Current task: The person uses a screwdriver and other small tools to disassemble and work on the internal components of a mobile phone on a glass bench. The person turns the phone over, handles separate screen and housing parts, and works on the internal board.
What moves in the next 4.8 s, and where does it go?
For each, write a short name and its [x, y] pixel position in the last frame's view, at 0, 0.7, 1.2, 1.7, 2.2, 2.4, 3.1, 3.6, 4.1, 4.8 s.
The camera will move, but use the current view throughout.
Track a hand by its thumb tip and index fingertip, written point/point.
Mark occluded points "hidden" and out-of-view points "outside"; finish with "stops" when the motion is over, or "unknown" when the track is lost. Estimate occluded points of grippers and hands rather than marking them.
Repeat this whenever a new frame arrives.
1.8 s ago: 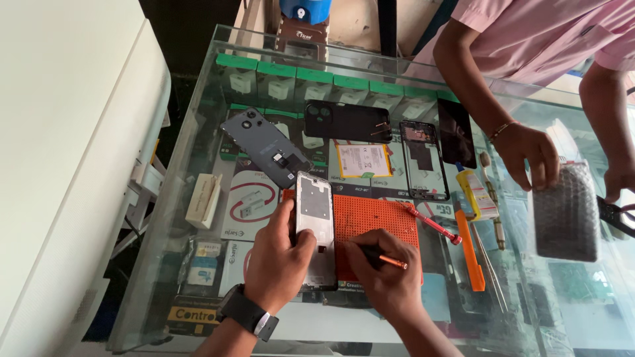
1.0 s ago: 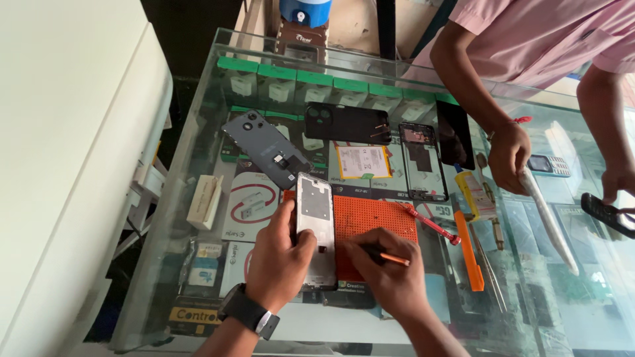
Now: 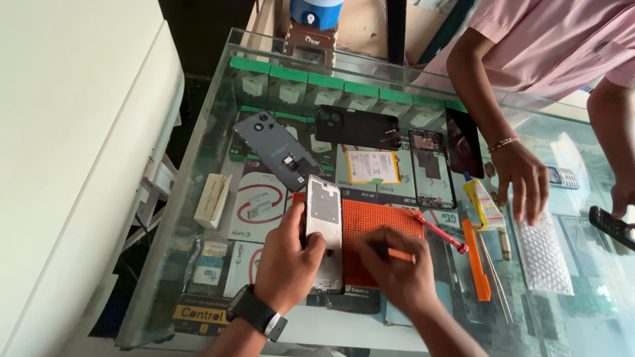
black and copper precision screwdriver: [381, 250] [385, 275] [369, 196] [390, 304] [379, 308] [360, 306] [377, 302] [358, 303] [360, 303] [370, 309]
right hand: [359, 246]/[361, 244] [361, 273]/[363, 270] [350, 194]/[353, 190] [364, 299]/[366, 296] [351, 305]/[350, 298] [329, 305]/[330, 298] [348, 303]/[348, 298] [330, 306]/[329, 301] [331, 306]/[329, 299] [343, 307]/[345, 301]

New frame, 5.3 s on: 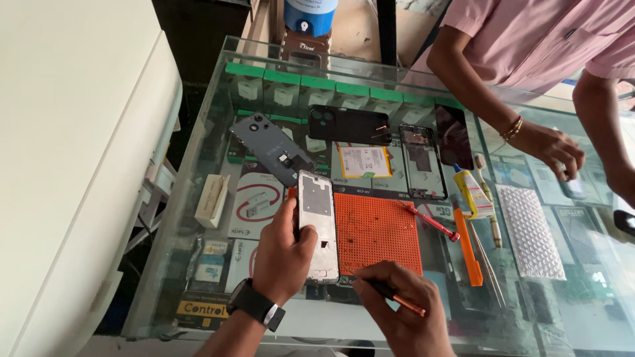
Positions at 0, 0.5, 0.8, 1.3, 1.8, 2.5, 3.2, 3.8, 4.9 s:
silver phone midframe with black edges: [317, 227] [324, 241] [341, 301] [330, 229] [313, 229] stops
black and copper precision screwdriver: [385, 291] [418, 280] [415, 251] [388, 253] [396, 285] [383, 285] [370, 233] [388, 283] [356, 186]
left hand: [308, 224]/[305, 211] [321, 237]/[325, 222] [342, 273]/[360, 265] [335, 245]/[329, 221] [309, 244]/[309, 232] [305, 249]/[302, 249] [306, 255]/[303, 253] [308, 253]/[304, 251] [310, 248]/[305, 245]
right hand: [358, 287]/[360, 279] [395, 267]/[388, 255] [381, 262]/[384, 232] [364, 265]/[378, 239] [377, 283]/[375, 273] [371, 291]/[365, 281] [353, 228]/[352, 224] [366, 280]/[364, 275] [347, 188]/[347, 184]

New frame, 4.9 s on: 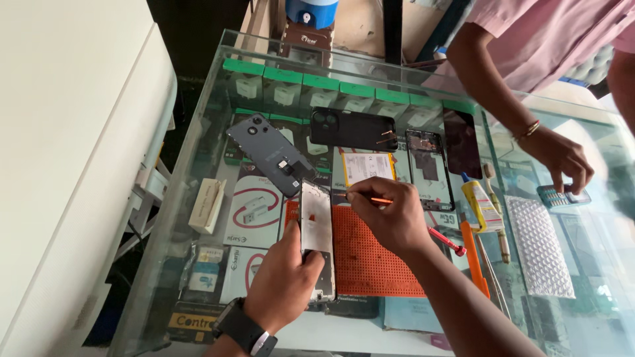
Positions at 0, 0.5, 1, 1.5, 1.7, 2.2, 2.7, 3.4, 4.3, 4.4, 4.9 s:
silver phone midframe with black edges: [317, 241] [318, 244] [317, 242] [318, 243] [317, 244] [319, 244] [321, 241] [316, 242] [347, 273] [347, 271] [339, 267]
black and copper precision screwdriver: [361, 196] [363, 200] [361, 198] [362, 199] [356, 196] [358, 194] [361, 189] [386, 256] hidden hidden hidden
left hand: [311, 260]/[306, 257] [310, 266]/[305, 265] [311, 265]/[305, 263] [311, 268]/[307, 265] [312, 267]/[307, 264] [316, 264]/[310, 254] [317, 261]/[310, 253] [313, 252]/[305, 246] [341, 293]/[345, 269] [341, 290]/[344, 262] [336, 287]/[338, 262]
right hand: [352, 198]/[352, 193] [351, 198]/[351, 193] [352, 199]/[350, 194] [353, 198]/[351, 193] [344, 197]/[342, 191] [346, 191]/[345, 190] [345, 189]/[342, 187] [373, 240]/[361, 242] [372, 232]/[366, 227] [380, 224]/[372, 228] [388, 218]/[370, 223]

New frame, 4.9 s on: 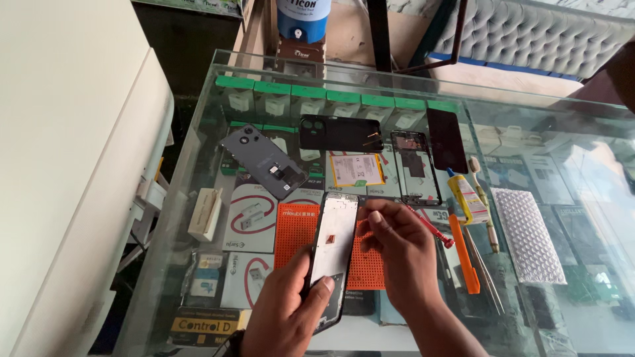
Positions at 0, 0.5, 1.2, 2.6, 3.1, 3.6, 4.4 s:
silver phone midframe with black edges: [331, 260] [335, 260] [343, 260] [354, 279] [357, 276] [357, 275] [349, 274]
left hand: [329, 278]/[331, 256] [321, 254]/[316, 246] [316, 237]/[309, 241] [295, 218]/[299, 234] [261, 220]/[266, 202] [259, 214]/[256, 209] [325, 254]/[314, 206]
right hand: [376, 213]/[361, 218] [353, 279]/[348, 271] [357, 284]/[359, 282] [377, 288]/[371, 289] [380, 286]/[375, 289] [379, 286]/[374, 288] [371, 290]/[366, 289]

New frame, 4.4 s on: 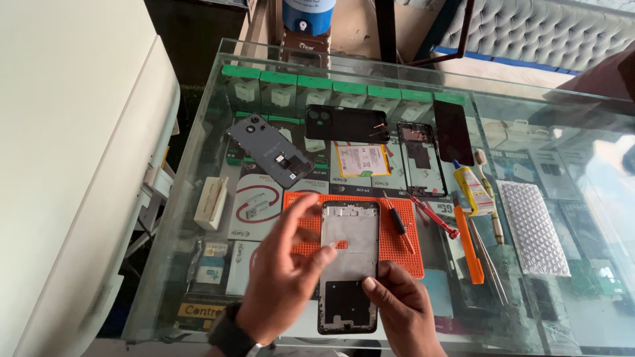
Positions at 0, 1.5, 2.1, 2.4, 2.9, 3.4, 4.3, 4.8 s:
silver phone midframe with black edges: [349, 265] [349, 279] [348, 277] [347, 279] [351, 279] [348, 247] [306, 251] [298, 241]
left hand: [326, 243]/[314, 196] [324, 202]/[327, 212] [329, 211]/[326, 217] [324, 215]/[326, 217] [313, 227]/[330, 207] [289, 232]/[292, 236] [289, 277]/[288, 249] [284, 214]/[281, 211]
right hand: [371, 281]/[366, 280] [373, 287]/[371, 290] [369, 288]/[370, 294] [367, 289]/[375, 298] [374, 283]/[376, 292] [364, 270]/[356, 250] [373, 273]/[366, 257] [395, 235]/[400, 218]

